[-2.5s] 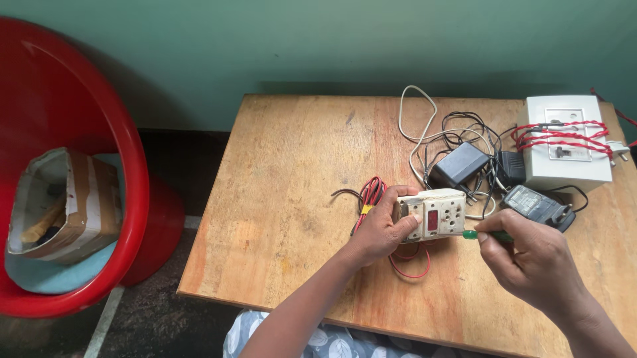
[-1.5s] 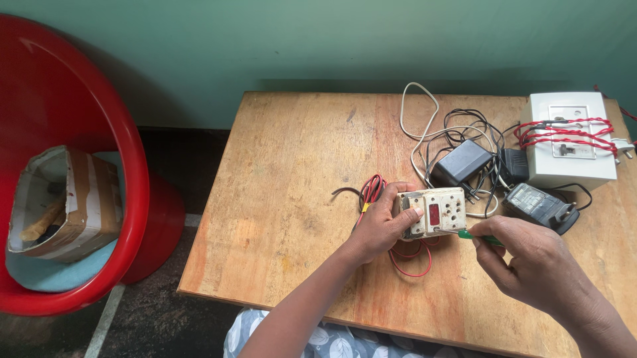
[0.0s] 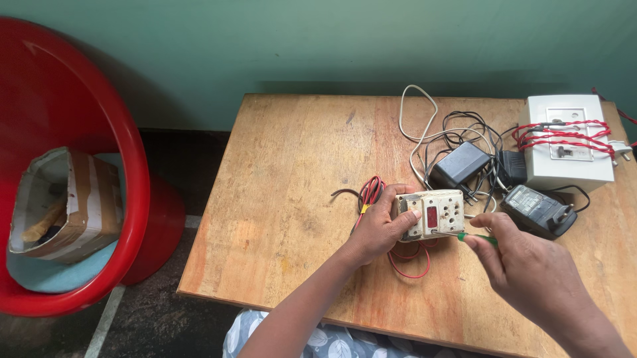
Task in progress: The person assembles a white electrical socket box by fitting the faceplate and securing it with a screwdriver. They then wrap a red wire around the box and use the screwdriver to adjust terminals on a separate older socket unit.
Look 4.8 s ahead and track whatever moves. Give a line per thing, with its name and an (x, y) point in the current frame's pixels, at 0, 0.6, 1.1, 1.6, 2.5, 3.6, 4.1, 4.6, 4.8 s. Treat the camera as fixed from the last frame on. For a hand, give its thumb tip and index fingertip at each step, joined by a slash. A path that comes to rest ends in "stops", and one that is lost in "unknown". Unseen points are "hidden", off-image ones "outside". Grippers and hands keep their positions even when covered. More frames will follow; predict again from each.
left hand: (417, 214)/(413, 192) (401, 200)/(413, 193) (410, 220)/(411, 190) (403, 212)/(411, 192) (409, 210)/(410, 191) (411, 217)/(407, 190) (413, 222)/(409, 190) stops
right hand: (469, 239)/(480, 224) (452, 248)/(470, 233) (460, 241)/(477, 238) (454, 253)/(462, 231) (458, 243)/(468, 238) (463, 234)/(465, 223) (464, 252)/(463, 231) (469, 250)/(469, 235) (476, 242)/(477, 232)

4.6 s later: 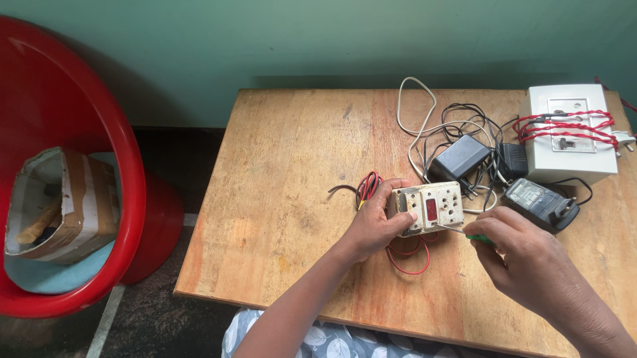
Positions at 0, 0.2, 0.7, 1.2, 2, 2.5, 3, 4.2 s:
green-handled screwdriver: (472, 236) (480, 229) (469, 235) (462, 233) (456, 237) (511, 220) (491, 222) (484, 222)
right hand: (470, 245)/(470, 230) (477, 237)/(478, 227) (467, 241)/(466, 230) (464, 246)/(467, 236) (457, 250)/(454, 238) (520, 226)/(511, 217) (504, 229)/(500, 220) (489, 228)/(487, 205)

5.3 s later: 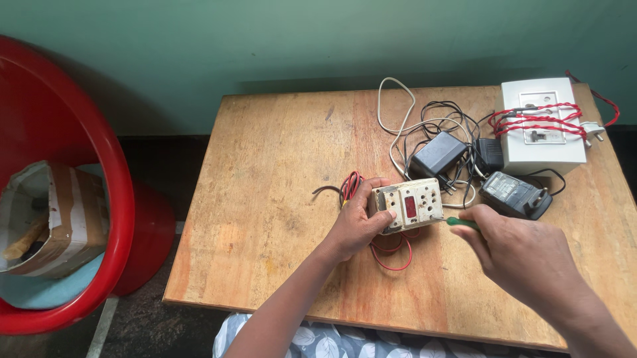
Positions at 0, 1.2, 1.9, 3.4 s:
old cream socket unit with red indicator and wires: (408, 205) (409, 205) (391, 198) (381, 201)
green-handled screwdriver: (457, 222) (463, 214) (483, 207) (439, 222)
left hand: (392, 215)/(390, 183) (392, 218)/(390, 185) (373, 209)/(373, 177) (364, 208)/(367, 177)
right hand: (452, 230)/(466, 220) (470, 218)/(473, 210) (497, 214)/(498, 204) (450, 233)/(449, 216)

